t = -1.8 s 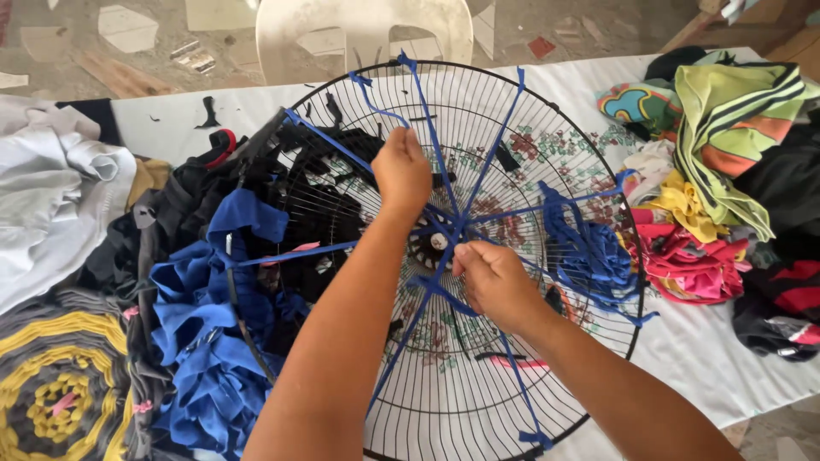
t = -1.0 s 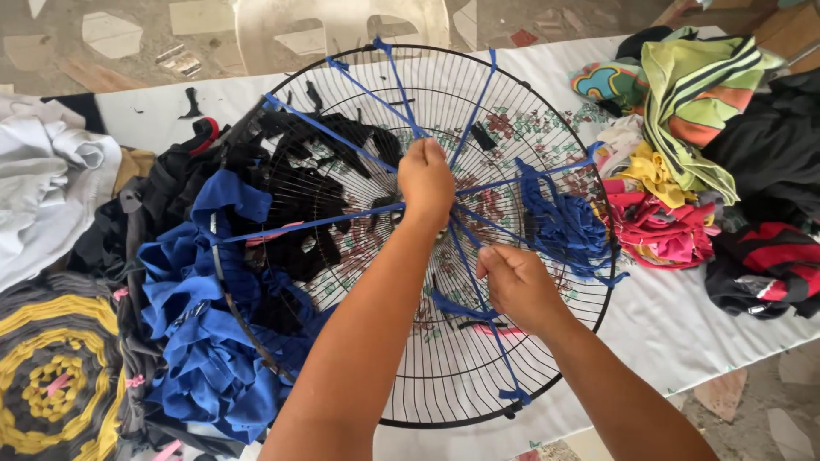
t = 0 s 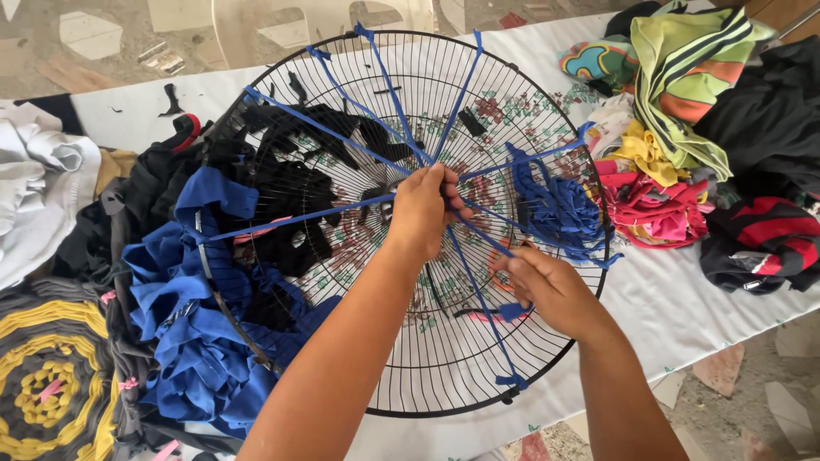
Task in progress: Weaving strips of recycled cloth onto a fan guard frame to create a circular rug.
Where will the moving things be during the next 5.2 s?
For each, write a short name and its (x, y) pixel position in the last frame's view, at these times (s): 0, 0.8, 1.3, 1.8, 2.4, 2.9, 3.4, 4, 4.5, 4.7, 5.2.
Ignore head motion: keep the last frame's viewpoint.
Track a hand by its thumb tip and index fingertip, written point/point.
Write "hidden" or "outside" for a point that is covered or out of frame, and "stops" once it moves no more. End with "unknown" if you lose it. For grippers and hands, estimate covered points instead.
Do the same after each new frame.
round black wire fan guard: (404, 223) (404, 223) (371, 183) (363, 174) (370, 177) (370, 179) (370, 172) (370, 172) (374, 169) (371, 171) (360, 167)
long blue cloth strip: (429, 173) (432, 182) (395, 155) (398, 143) (394, 149) (396, 152) (397, 146) (401, 146) (408, 149) (406, 147) (399, 141)
left hand: (435, 162)/(450, 176) (450, 188)/(441, 194) (398, 160)/(398, 167) (416, 195)/(432, 207) (402, 191)/(412, 194) (427, 315)/(435, 306) (434, 318)/(431, 315) (451, 320)/(457, 310) (447, 354)/(446, 343) (440, 356)/(460, 318) (433, 350)/(449, 294)
right hand: (513, 263)/(497, 270) (529, 309)/(536, 316) (408, 346)/(419, 340) (426, 317)/(438, 338) (430, 325)/(422, 301) (440, 327)/(440, 318) (461, 332)/(452, 319) (458, 349)/(478, 322) (460, 346)/(483, 328) (455, 352)/(476, 332) (437, 345)/(445, 340)

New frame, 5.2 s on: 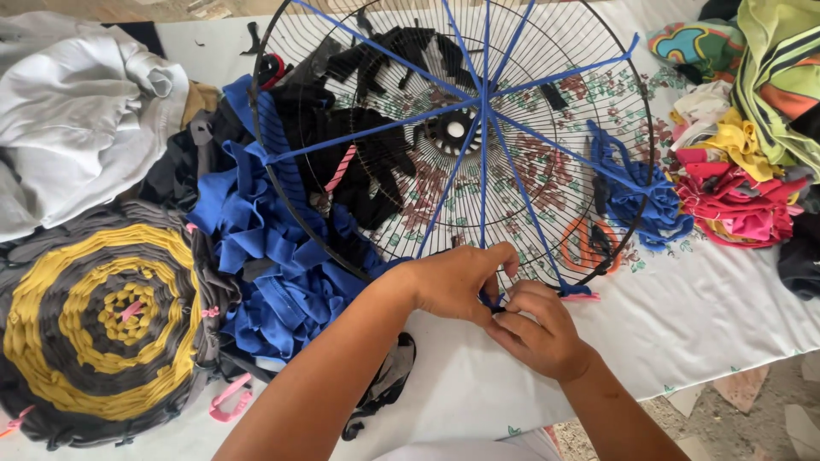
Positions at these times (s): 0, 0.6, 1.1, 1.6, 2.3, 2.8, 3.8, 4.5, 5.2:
long blue cloth strip: (484, 113) (478, 108) (478, 101) (479, 105) (479, 106) (478, 105) (466, 103) stops
left hand: (490, 327)/(511, 274) (466, 316)/(487, 269) (462, 260)/(471, 225) (475, 259)/(465, 224) (456, 273)/(453, 264) (446, 275)/(444, 276) (389, 277)/(387, 284) (397, 278)/(396, 276) (407, 281)/(409, 272)
right hand: (488, 324)/(502, 319) (472, 316)/(478, 316) (476, 309)/(471, 295) (471, 307)/(464, 302) (476, 278)/(470, 269) (475, 287)/(471, 280) (415, 241)/(412, 228) (410, 271)/(397, 253) (422, 275)/(410, 261)

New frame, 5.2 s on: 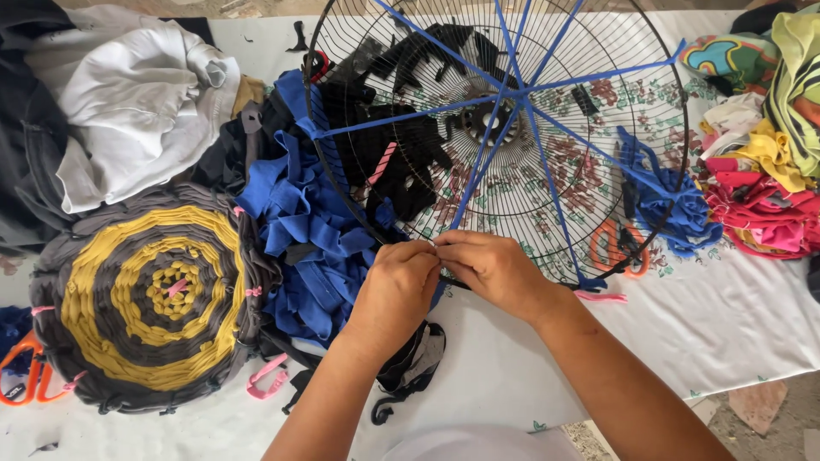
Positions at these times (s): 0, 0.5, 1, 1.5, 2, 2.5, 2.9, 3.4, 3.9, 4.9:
round black wire fan guard: (495, 118) (498, 118) (496, 116) (495, 119) (488, 117) (484, 120) (487, 125) (484, 124) stops
long blue cloth strip: (501, 95) (505, 95) (502, 94) (501, 97) (495, 93) (492, 97) (490, 101) stops
left hand: (435, 270)/(437, 262) (441, 265)/(441, 255) (439, 264)/(438, 258) (423, 261)/(427, 252) (417, 288)/(415, 279) (437, 293)/(427, 280) (425, 277)/(426, 269) (424, 269)/(426, 271) (423, 266)/(431, 254) (415, 266)/(421, 272)
right hand: (449, 266)/(438, 251) (452, 268)/(443, 249) (455, 267)/(449, 250) (452, 268)/(446, 252) (447, 271)/(441, 257) (442, 274)/(436, 253) (443, 256)/(435, 257) (435, 255)/(427, 247) (427, 256)/(420, 249) (430, 254)/(414, 250)

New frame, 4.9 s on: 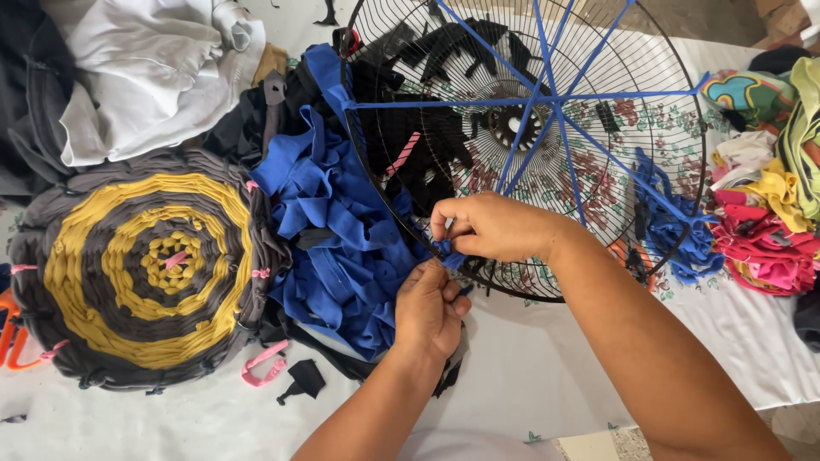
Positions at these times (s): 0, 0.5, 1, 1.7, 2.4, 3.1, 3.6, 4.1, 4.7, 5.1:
round black wire fan guard: (523, 123) (523, 124) (522, 123) (516, 131) (532, 114) (546, 110) stops
long blue cloth strip: (533, 100) (534, 101) (533, 100) (527, 105) (543, 98) (554, 99) (547, 101) (547, 102) (540, 100) (535, 95)
left hand: (433, 258)/(440, 265) (442, 256)/(438, 263) (443, 256)/(443, 264) (451, 258)/(445, 266) (476, 249)/(470, 244) (497, 244)/(505, 244) (492, 238)/(492, 238) (502, 229)/(500, 226) (526, 234)/(495, 238) (512, 245)/(489, 233)
right hand: (458, 247)/(442, 241) (458, 251)/(439, 243) (465, 237)/(471, 233) (457, 246)/(433, 232) (501, 250)/(494, 235) (537, 184)/(549, 160) (517, 215)/(523, 213) (525, 236)/(514, 237) (517, 240)/(510, 236) (523, 242)/(518, 234)

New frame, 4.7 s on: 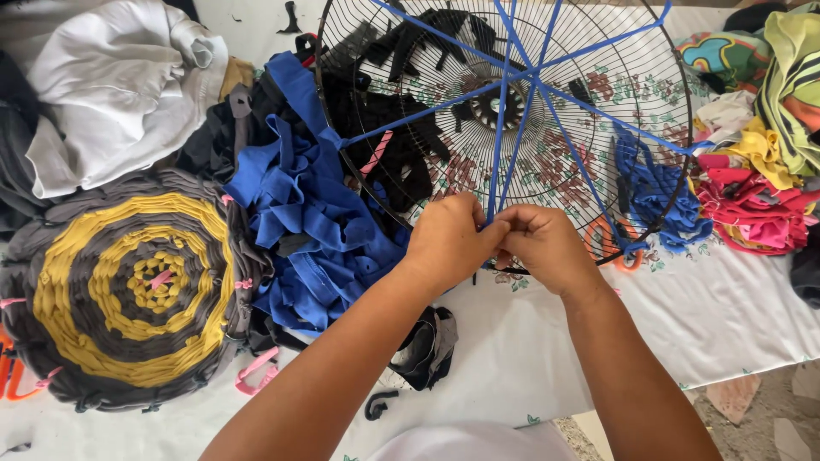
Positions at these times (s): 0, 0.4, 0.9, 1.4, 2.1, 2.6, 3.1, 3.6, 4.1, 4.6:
long blue cloth strip: (504, 90) (497, 86) (497, 91) (505, 87) (503, 86) (499, 90) (487, 92) (491, 95) (510, 89) (522, 87)
left hand: (503, 228)/(474, 234) (490, 240)/(466, 230) (471, 236)/(466, 229) (467, 233)/(461, 221) (461, 245)/(453, 231) (474, 238)/(468, 248) (467, 233)/(461, 245) (482, 225)/(470, 228) (492, 211)/(487, 214) (527, 180)/(515, 139)
right hand: (497, 234)/(490, 231) (502, 237)/(496, 228) (492, 249)/(486, 242) (479, 218)/(475, 205) (473, 246)/(472, 221) (478, 258)/(483, 238) (478, 251)/(477, 236) (481, 249)/(482, 241) (481, 276)/(485, 274) (585, 208)/(593, 202)

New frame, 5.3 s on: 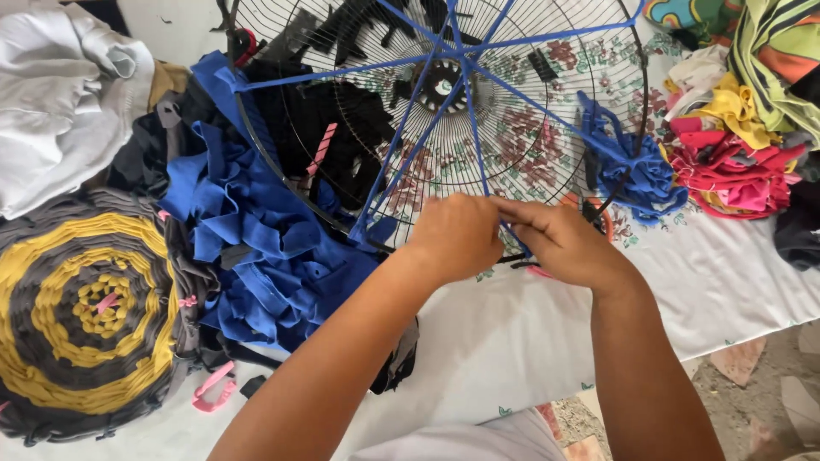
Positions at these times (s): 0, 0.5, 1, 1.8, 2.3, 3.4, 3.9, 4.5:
left hand: (490, 239)/(482, 229) (508, 260)/(499, 261) (511, 262)/(501, 260) (501, 271)/(498, 266) (494, 261)/(492, 255) (463, 281)/(454, 272) (461, 293)/(460, 283) (462, 288)/(465, 280)
right hand: (516, 229)/(491, 202) (507, 224)/(490, 202) (520, 239)/(512, 227) (532, 267)/(517, 260) (513, 255)/(509, 242) (478, 279)/(440, 246) (489, 268)/(471, 209) (471, 288)/(423, 242)

